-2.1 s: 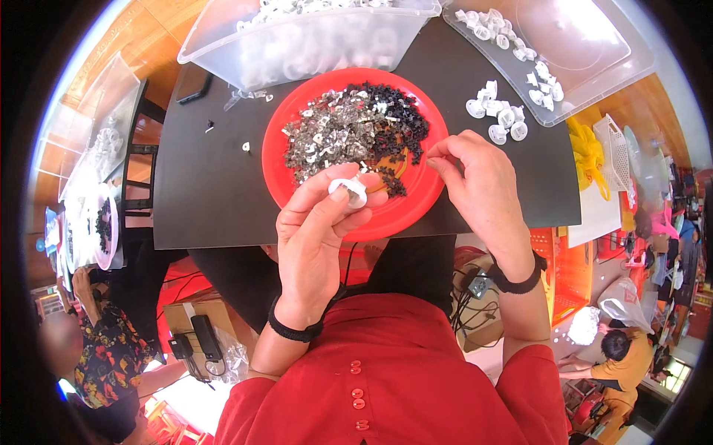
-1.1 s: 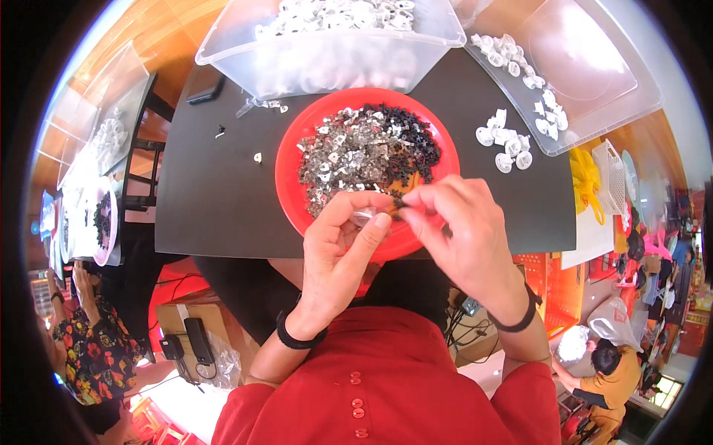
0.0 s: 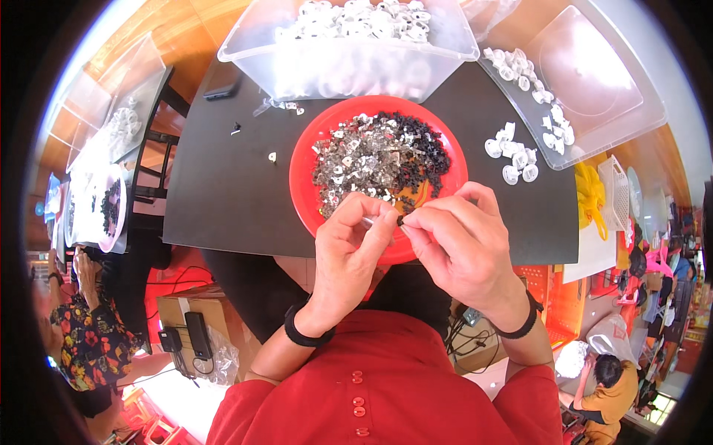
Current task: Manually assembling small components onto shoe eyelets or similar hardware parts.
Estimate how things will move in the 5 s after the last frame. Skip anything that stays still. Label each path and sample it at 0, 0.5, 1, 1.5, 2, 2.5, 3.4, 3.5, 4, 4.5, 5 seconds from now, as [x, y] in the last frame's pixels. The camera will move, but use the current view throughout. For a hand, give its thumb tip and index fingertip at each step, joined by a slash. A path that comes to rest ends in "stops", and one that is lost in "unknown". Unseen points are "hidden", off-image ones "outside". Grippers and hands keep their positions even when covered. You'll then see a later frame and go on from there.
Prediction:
white round plastic housing: [369, 220] [386, 221] [397, 220] [408, 213] [397, 213] [396, 204] hidden hidden hidden hidden hidden
white round plastic housing: [492, 148] [492, 148] [492, 148] [492, 148] [492, 148] [492, 148] [494, 146] [492, 146] [462, 181] [422, 222] [405, 220]
left hand: [387, 217]/[390, 215] [387, 213]/[402, 206] [385, 212]/[405, 199] [390, 216]/[410, 194] [392, 227]/[398, 196] [392, 220]/[392, 183] [386, 224]/[395, 209] [386, 225]/[395, 210] [400, 219]/[410, 201] [402, 219]/[405, 217] [394, 227]/[401, 199]
right hand: [414, 226]/[418, 220] [419, 221]/[428, 217] [418, 227]/[423, 223] [417, 228]/[425, 220] [411, 230]/[420, 218] [411, 213]/[418, 207] [501, 145]/[496, 139] [498, 149]/[496, 140] [472, 183]/[466, 171] [441, 219]/[435, 208] [427, 224]/[424, 227]

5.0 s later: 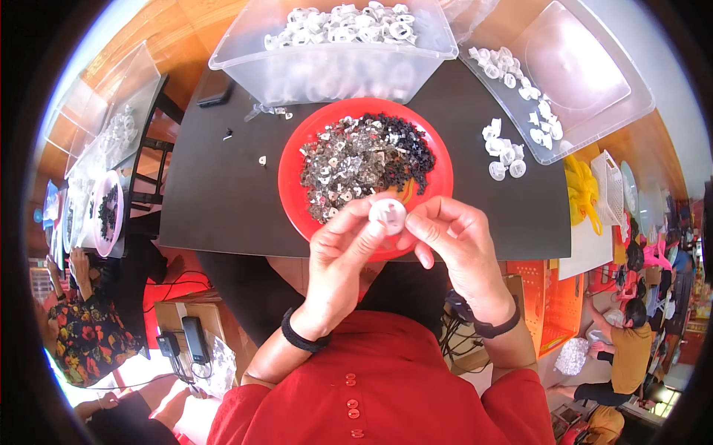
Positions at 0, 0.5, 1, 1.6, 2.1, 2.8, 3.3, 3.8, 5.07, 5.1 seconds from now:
white round plastic housing: [388, 216] [346, 203] [342, 201] [339, 224] [349, 224] [389, 208] [356, 208] [366, 206] stops
small silver metal contact: hidden hidden hidden [389, 201] [381, 205] [405, 197] [378, 193] [372, 202] [365, 206] [364, 205]
left hand: [377, 223]/[385, 196] [325, 196]/[351, 181] [321, 196]/[344, 175] [348, 207]/[359, 211] [376, 214]/[376, 211] [391, 214]/[401, 185] [350, 207]/[367, 187] [356, 210]/[368, 176] [363, 213]/[373, 177] [362, 212]/[374, 178]
right hand: [410, 219]/[408, 223] [418, 212]/[413, 205] [398, 207]/[391, 203] [400, 205]/[401, 201] [393, 209]/[395, 201] [412, 202]/[415, 205] [392, 201]/[394, 199] [381, 207]/[386, 200] stops

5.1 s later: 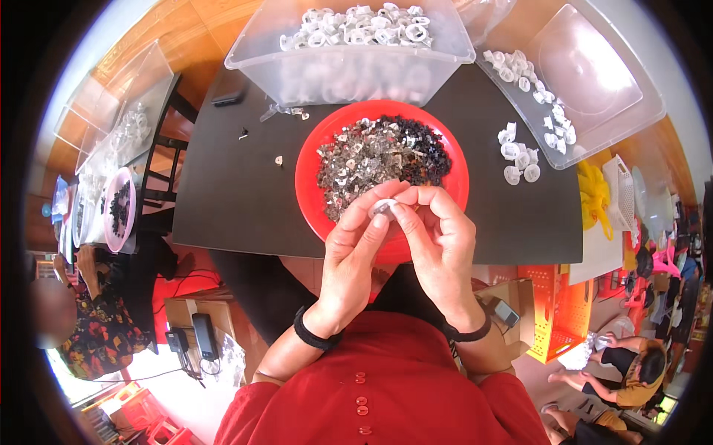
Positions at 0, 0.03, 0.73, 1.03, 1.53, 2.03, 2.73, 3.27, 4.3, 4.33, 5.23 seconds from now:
white round plastic housing: [384, 207] [384, 206] [387, 205] [355, 200] [357, 201] [377, 213] [358, 215] [371, 207] hidden hidden [373, 207]
small silver metal contact: [382, 208] [381, 208] [362, 202] [354, 199] [357, 200] hidden hidden hidden hidden hidden hidden
left hand: [380, 215]/[390, 180] [379, 214]/[391, 181] [377, 210]/[392, 186] [346, 203]/[358, 178] [351, 202]/[361, 181] [383, 215]/[390, 198] [362, 212]/[373, 199] [365, 203]/[372, 192] [366, 204]/[380, 198] [369, 203]/[383, 197] [356, 198]/[369, 191]
right hand: [401, 206]/[402, 200] [400, 207]/[402, 201] [404, 208]/[407, 202] [441, 205]/[440, 202] [434, 215]/[440, 213] [440, 209]/[443, 208] [415, 201]/[416, 206] [407, 208]/[415, 206] [391, 214]/[392, 216] [392, 211]/[393, 213] [413, 214]/[413, 212]

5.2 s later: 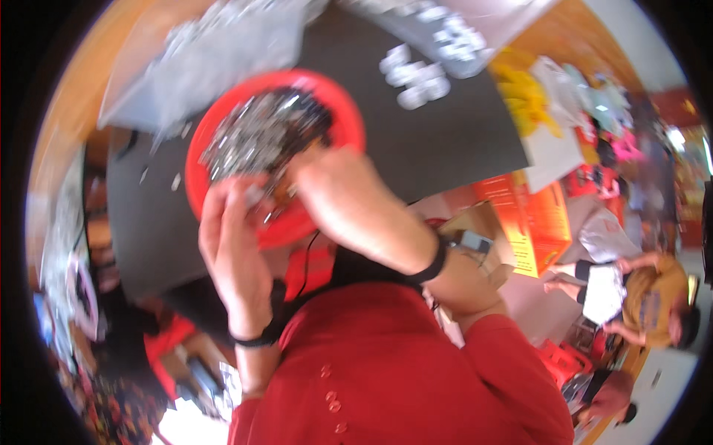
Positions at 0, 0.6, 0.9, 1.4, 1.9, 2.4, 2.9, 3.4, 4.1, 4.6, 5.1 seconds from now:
white round plastic housing: [252, 196] [213, 229] [251, 227] [266, 223] [257, 213] [256, 213] [258, 217] [253, 216] hidden hidden hidden
small black plastic insert: hidden hidden [285, 183] [277, 203] [276, 203] [276, 203] [276, 203] [267, 203] [261, 179] [198, 185] [177, 179]
left hand: [230, 195]/[241, 182] [205, 224]/[216, 209] [265, 221]/[263, 210] [280, 215]/[282, 213] [267, 203]/[275, 197] [268, 203]/[269, 200] [262, 209]/[275, 202] [261, 205]/[271, 201] [251, 187]/[267, 187] [206, 194]/[213, 192] [166, 190]/[187, 174]
right hand: [302, 183]/[304, 181] [304, 157]/[291, 152] [289, 174]/[288, 161] [281, 191]/[280, 177] [279, 182]/[275, 172] [275, 194]/[269, 180] [286, 191]/[278, 177] [286, 204]/[270, 194] [282, 177]/[270, 166] [220, 178]/[209, 172] [196, 169]/[181, 164]

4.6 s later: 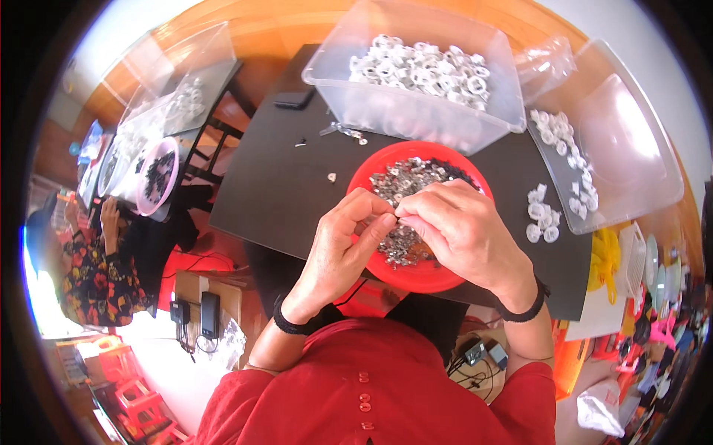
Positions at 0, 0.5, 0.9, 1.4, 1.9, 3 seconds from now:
white round plastic housing: hidden hidden [374, 188] [373, 180] [367, 185] [444, 154]
small black plastic insert: [396, 212] [374, 189] [376, 184] [371, 187] hidden hidden
left hand: [387, 217]/[390, 218] [358, 189]/[376, 187] [357, 186]/[380, 167] [361, 188]/[376, 171] [369, 196]/[368, 171] [396, 225]/[411, 210]
right hand: [413, 219]/[415, 213] [392, 193]/[390, 185] [390, 189]/[395, 181] [385, 194]/[391, 183] [380, 194]/[387, 185] [463, 165]/[463, 166]

